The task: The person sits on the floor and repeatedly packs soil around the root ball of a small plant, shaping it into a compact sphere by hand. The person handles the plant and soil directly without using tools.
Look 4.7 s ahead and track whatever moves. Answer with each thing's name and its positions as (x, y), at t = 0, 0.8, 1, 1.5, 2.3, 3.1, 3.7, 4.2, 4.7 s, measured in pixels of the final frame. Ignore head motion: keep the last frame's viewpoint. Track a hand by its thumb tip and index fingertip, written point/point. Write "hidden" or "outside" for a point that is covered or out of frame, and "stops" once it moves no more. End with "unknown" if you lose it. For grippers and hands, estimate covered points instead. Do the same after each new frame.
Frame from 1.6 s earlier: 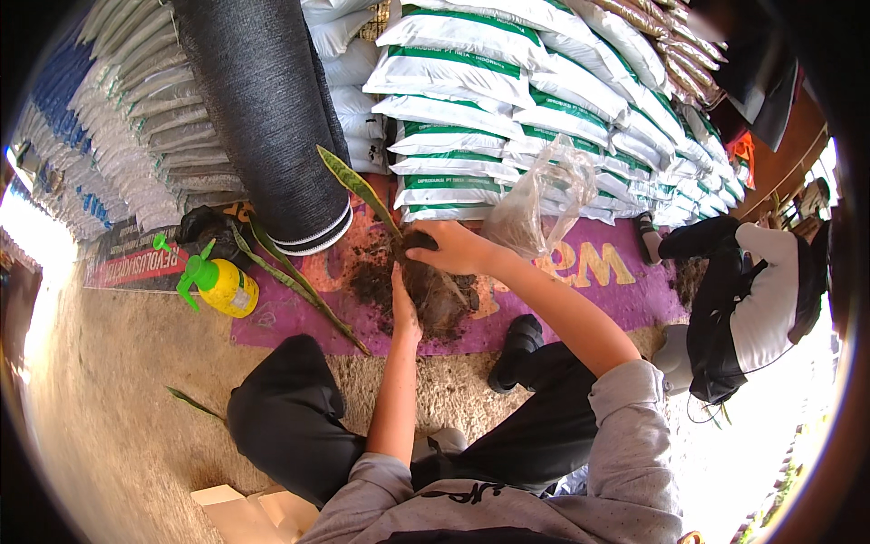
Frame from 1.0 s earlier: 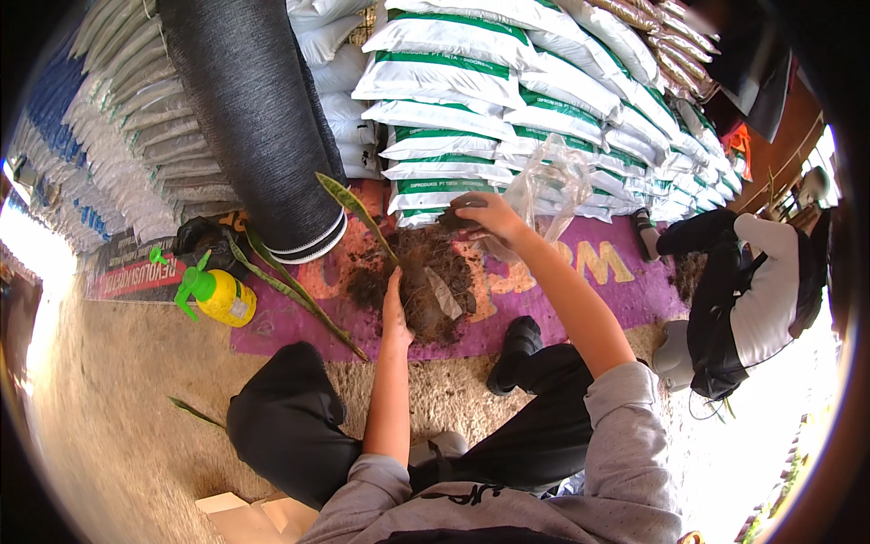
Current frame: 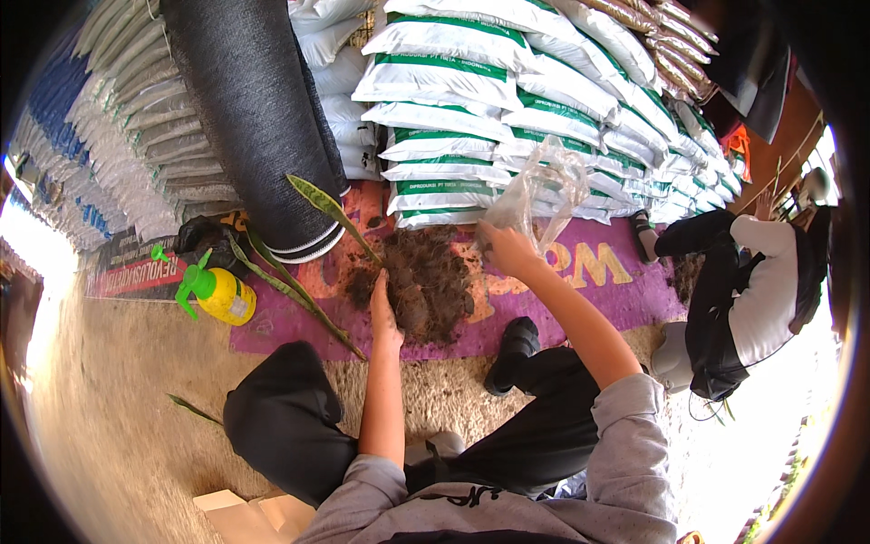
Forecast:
snake plant with soil root ball: (406, 294) (417, 300) (416, 295) (412, 297) (404, 297) (423, 284) (416, 293) (415, 290) (383, 303)
left hand: (383, 271)/(400, 268) (392, 274)/(409, 273) (389, 276)/(403, 274) (381, 271)/(404, 268) (387, 284)/(402, 272) (389, 285)/(406, 270) (396, 277)/(410, 267) (393, 274)/(407, 265) (358, 283)/(377, 279)
right hand: (490, 250)/(488, 228) (450, 233)/(447, 222) (419, 274)/(414, 258) (421, 266)/(413, 255) (399, 298)/(392, 271) (416, 289)/(426, 255) (440, 288)/(439, 235) (422, 286)/(426, 244) (513, 251)/(501, 251)

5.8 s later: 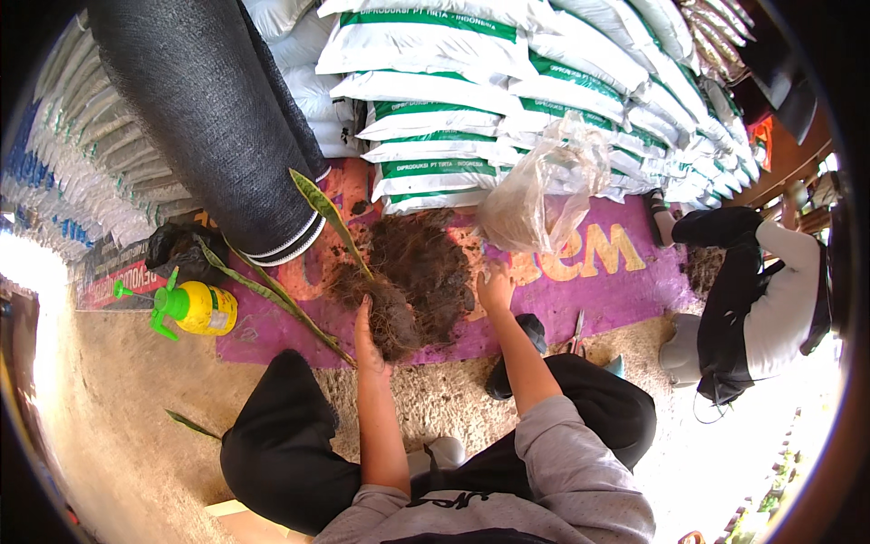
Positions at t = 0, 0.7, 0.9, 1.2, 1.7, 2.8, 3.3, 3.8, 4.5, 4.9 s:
snake plant with soil root ball: (389, 313) (418, 324) (376, 341) (393, 330) (402, 309) (371, 349) (367, 344) (384, 341) stops
left hand: (365, 299)/(383, 287) (380, 308)/(389, 280) (322, 327)/(349, 279) (318, 309)/(345, 258) (353, 296)/(383, 260) (344, 325)/(368, 300) (341, 324)/(358, 298) (358, 330)/(376, 303) stops
right hand: (476, 274)/(489, 260) (446, 278)/(426, 250) (375, 337)/(366, 297) (402, 316)/(403, 258) (412, 309)/(412, 262) (385, 353)/(386, 289) (378, 366)/(381, 306) (395, 340)/(383, 303) (416, 375)/(404, 290) (384, 363)/(385, 309)

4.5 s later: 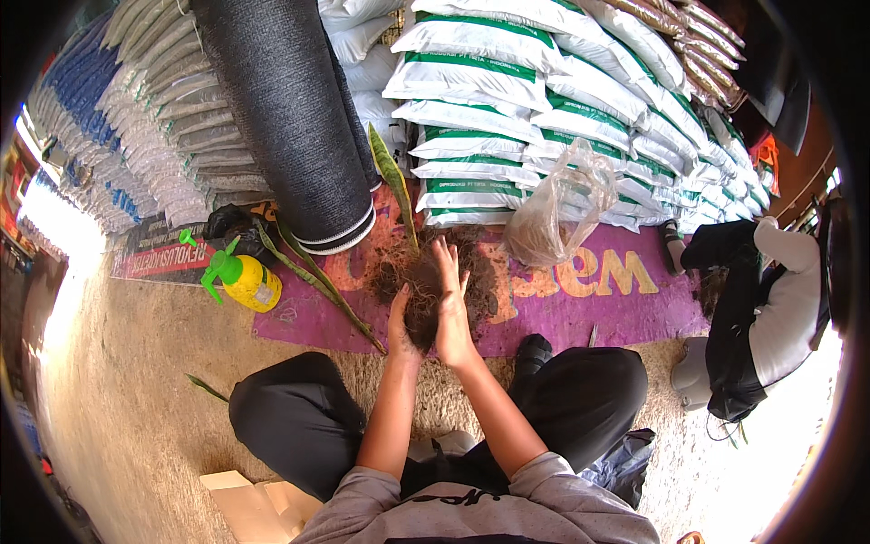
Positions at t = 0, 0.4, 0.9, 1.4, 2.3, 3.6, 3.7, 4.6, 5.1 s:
snake plant with soil root ball: (423, 295) (420, 299) (412, 302) (412, 296) (417, 299) (412, 296) (412, 296) (399, 308) (396, 304)
left hand: (402, 285)/(425, 270) (401, 290)/(420, 275) (389, 289)/(414, 273) (405, 293)/(422, 274) (411, 290)/(410, 273) (425, 301)/(415, 285) (427, 298)/(417, 284) (403, 296)/(383, 294) (395, 298)/(381, 292)
right hand: (446, 296)/(442, 244) (420, 299)/(426, 259) (416, 305)/(415, 269) (410, 292)/(429, 244) (428, 290)/(438, 251) (415, 295)/(409, 273) (417, 281)/(414, 270) (496, 196)/(498, 189) (509, 214)/(512, 186)

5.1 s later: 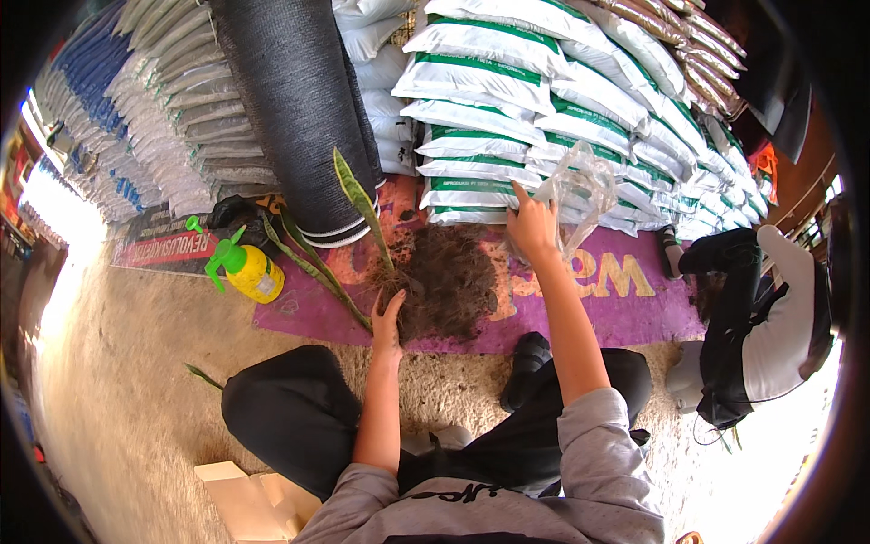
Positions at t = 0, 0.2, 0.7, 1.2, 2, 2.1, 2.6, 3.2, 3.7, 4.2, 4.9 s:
snake plant with soil root ball: (400, 296) (406, 295) (393, 290) (394, 298) (408, 294) (411, 291) (428, 278) (403, 291) (409, 293) (413, 297) (432, 307)
left hand: (400, 289)/(384, 284) (387, 287)/(394, 278) (364, 280)/(386, 263) (376, 280)/(393, 267) (388, 282)/(405, 269) (383, 280)/(401, 266) (396, 268)/(412, 256) (383, 276)/(413, 261) (393, 283)/(412, 271) (392, 284)/(413, 272) (421, 288)/(439, 283)
right hand: (512, 212)/(516, 185) (430, 240)/(438, 216) (403, 279)/(403, 248) (394, 305)/(389, 273) (422, 268)/(423, 238) (448, 263)/(441, 239) (429, 274)/(442, 247) (414, 288)/(428, 240) (401, 302)/(402, 256) (479, 262)/(481, 219) (424, 268)/(457, 217)

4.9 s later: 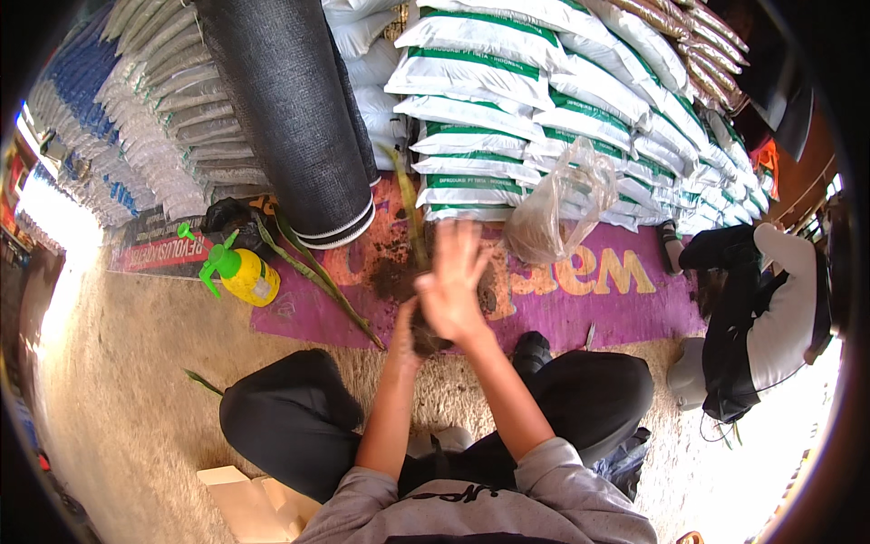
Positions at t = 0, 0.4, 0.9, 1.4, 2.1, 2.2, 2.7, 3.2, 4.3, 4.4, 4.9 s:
snake plant with soil root ball: (427, 313) (412, 307) (412, 301) (405, 300) (403, 291) (400, 293) (396, 301) (411, 289) (414, 293) (412, 295) (425, 282)
left hand: (416, 292)/(435, 286) (388, 292)/(413, 277) (389, 288)/(405, 283) (381, 286)/(397, 276) (376, 279)/(402, 258) (375, 280)/(403, 259) (368, 290)/(392, 275) (376, 285)/(398, 270) (388, 284)/(411, 268) (388, 286)/(416, 269) (374, 281)/(389, 258)
right hand: (417, 275)/(451, 220) (458, 268)/(493, 210) (447, 261)/(483, 216) (422, 286)/(428, 247) (399, 309)/(419, 260) (394, 309)/(416, 259) (388, 312)/(392, 268) (401, 300)/(419, 260) (416, 292)/(422, 258) (421, 294)/(417, 261) (412, 289)/(432, 257)

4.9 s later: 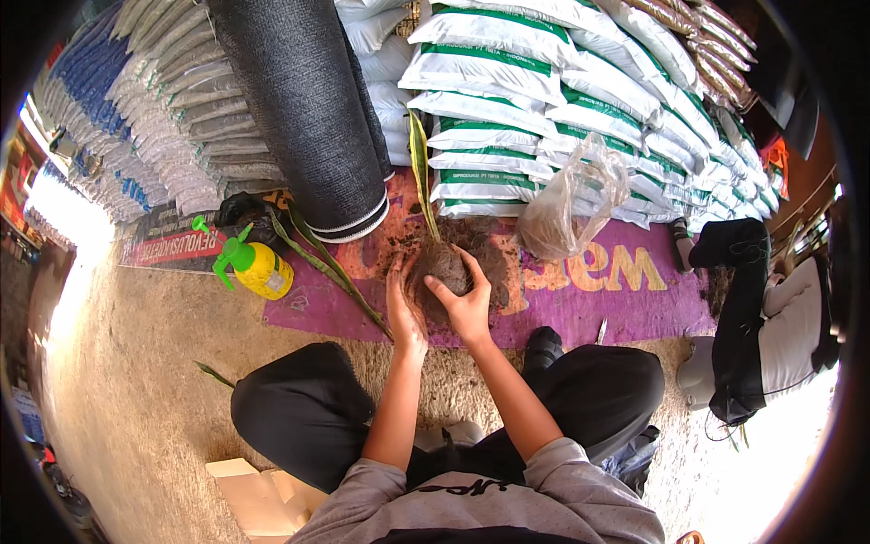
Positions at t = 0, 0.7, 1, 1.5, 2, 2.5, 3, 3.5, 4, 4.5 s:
snake plant with soil root ball: (440, 275) (422, 289) (418, 294) (433, 282) (420, 289) (415, 295) (422, 301) (431, 282) (419, 292) (412, 299)
left hand: (390, 273)/(405, 251) (389, 275)/(412, 260) (388, 276)/(417, 263) (393, 273)/(419, 258) (390, 275)/(417, 263) (390, 272)/(414, 264) (400, 277)/(420, 272) (393, 272)/(415, 260) (398, 271)/(423, 259) (391, 275)/(414, 270)
right hand: (428, 281)/(448, 250) (419, 296)/(422, 262) (414, 302)/(415, 273) (427, 282)/(439, 252) (418, 293)/(423, 263) (480, 265)/(469, 232) (465, 257)/(479, 223) (434, 280)/(448, 252) (422, 295)/(436, 250) (495, 282)/(519, 224)

